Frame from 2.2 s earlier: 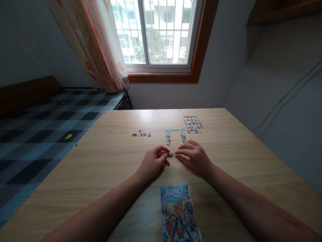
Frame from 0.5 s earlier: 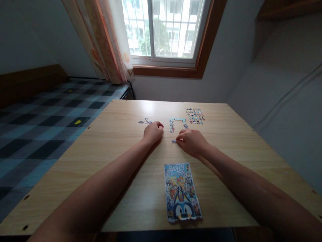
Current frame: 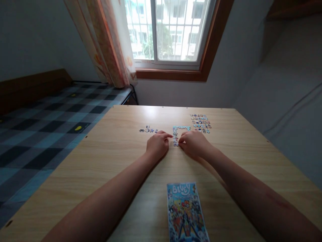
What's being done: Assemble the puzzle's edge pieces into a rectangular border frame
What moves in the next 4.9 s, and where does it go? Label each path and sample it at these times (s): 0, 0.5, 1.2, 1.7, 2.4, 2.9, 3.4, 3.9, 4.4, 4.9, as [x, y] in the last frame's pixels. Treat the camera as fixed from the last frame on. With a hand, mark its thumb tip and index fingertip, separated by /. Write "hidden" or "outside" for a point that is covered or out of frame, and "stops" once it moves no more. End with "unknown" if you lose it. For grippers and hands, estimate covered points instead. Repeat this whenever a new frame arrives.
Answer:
left hand: [166, 139]/[172, 138] [168, 141]/[175, 141] [168, 141]/[175, 141] [168, 141]/[175, 141] [167, 141]/[174, 140] [172, 138]/[172, 140] [168, 140]/[167, 145] [170, 134]/[163, 142] [132, 120]/[135, 123] [150, 131]/[151, 130]
right hand: [181, 143]/[179, 146] [180, 142]/[180, 145] [178, 144]/[176, 147] [179, 144]/[176, 146] [182, 140]/[180, 142] [185, 137]/[182, 138] [186, 133]/[192, 139] [190, 131]/[194, 142] stops

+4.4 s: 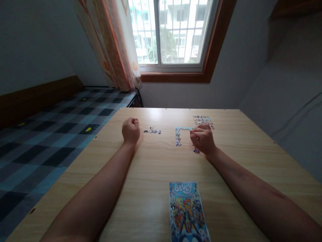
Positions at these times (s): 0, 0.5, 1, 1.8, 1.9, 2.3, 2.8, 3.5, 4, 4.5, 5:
blue-purple edge puzzle piece: [155, 132] [155, 132] [154, 132] [177, 139] [177, 139] [178, 143] [177, 146] stops
left hand: [137, 121]/[139, 124] [154, 132]/[155, 130] [155, 131]/[155, 131] [177, 139]/[176, 142] [177, 139]/[176, 142] [173, 139]/[176, 139] [177, 144]/[178, 144] [177, 144]/[179, 144] [178, 141]/[179, 141] [179, 142]/[181, 142] [138, 121]/[141, 119]
right hand: [191, 132]/[195, 143] [190, 132]/[194, 143] [190, 133]/[193, 143] [179, 142]/[178, 144] [179, 143]/[178, 144] [181, 145]/[179, 147] [180, 148]/[179, 151] [184, 137]/[183, 139] [188, 134]/[187, 136] stops

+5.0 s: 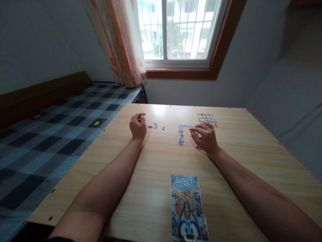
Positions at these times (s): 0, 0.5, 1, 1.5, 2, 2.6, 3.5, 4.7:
small blue corner puzzle piece: [164, 128] [164, 128] [163, 128] [169, 127] [176, 132] [182, 136] [181, 145] [180, 145]
left hand: [143, 117]/[146, 115] [152, 124]/[154, 120] [164, 130]/[164, 129] [168, 128]/[170, 127] [176, 131]/[175, 130] [181, 137]/[181, 137] [177, 137]/[177, 130] [179, 140]/[177, 133]
right hand: [191, 131]/[190, 132] [190, 131]/[189, 132] [189, 131]/[187, 132] [189, 130]/[187, 131] [186, 138]/[185, 138] [185, 139]/[184, 140] [185, 145]/[184, 146] [185, 144]/[182, 145]

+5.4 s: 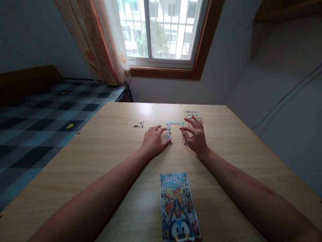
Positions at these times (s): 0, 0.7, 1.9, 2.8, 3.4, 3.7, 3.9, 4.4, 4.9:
white and blue puzzle piece: [141, 126] [141, 126] [141, 126] [151, 129] stops
white and dark blue puzzle piece: [142, 123] [142, 123] [142, 123] [141, 125] [141, 126] [141, 126] [143, 128] [143, 128] [146, 128]
left hand: [170, 140]/[166, 130] [171, 140]/[167, 129] [138, 127]/[141, 123] [151, 130]/[153, 129] [140, 129]/[140, 125] [141, 128]/[141, 127] [141, 128]/[141, 127] [142, 129]/[142, 128] [143, 128]/[144, 128]

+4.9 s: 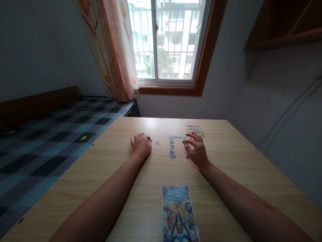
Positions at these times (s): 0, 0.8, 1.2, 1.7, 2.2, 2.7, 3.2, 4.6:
white and dark blue puzzle piece: [151, 141] [151, 141] [152, 141] [153, 142] [172, 145] [173, 148] [175, 152] [175, 157]
left hand: [149, 141]/[150, 140] [151, 141]/[150, 141] [152, 143]/[151, 142] [152, 143]/[153, 142] [170, 146]/[174, 145] [174, 149]/[175, 143] [172, 152]/[173, 150] [173, 156]/[175, 158]

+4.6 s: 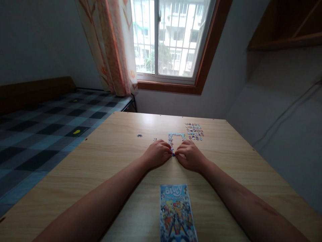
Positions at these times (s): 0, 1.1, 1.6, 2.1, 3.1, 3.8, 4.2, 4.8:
dark navy puzzle piece: [139, 136] [139, 136] [139, 136] [148, 137] [167, 138] [180, 149] [179, 154] [178, 154]
left hand: [171, 154]/[173, 156] [171, 154]/[173, 156] [171, 155]/[173, 155] [141, 134]/[142, 130] [165, 137]/[165, 138] [176, 149]/[176, 148] [175, 155]/[175, 155] [175, 154]/[174, 155]
right hand: [177, 155]/[175, 158] [176, 154]/[174, 157] [175, 155]/[175, 157] [189, 140]/[189, 142] [182, 148]/[180, 149] [182, 153]/[180, 153] [182, 155]/[180, 157] [181, 156]/[179, 158]

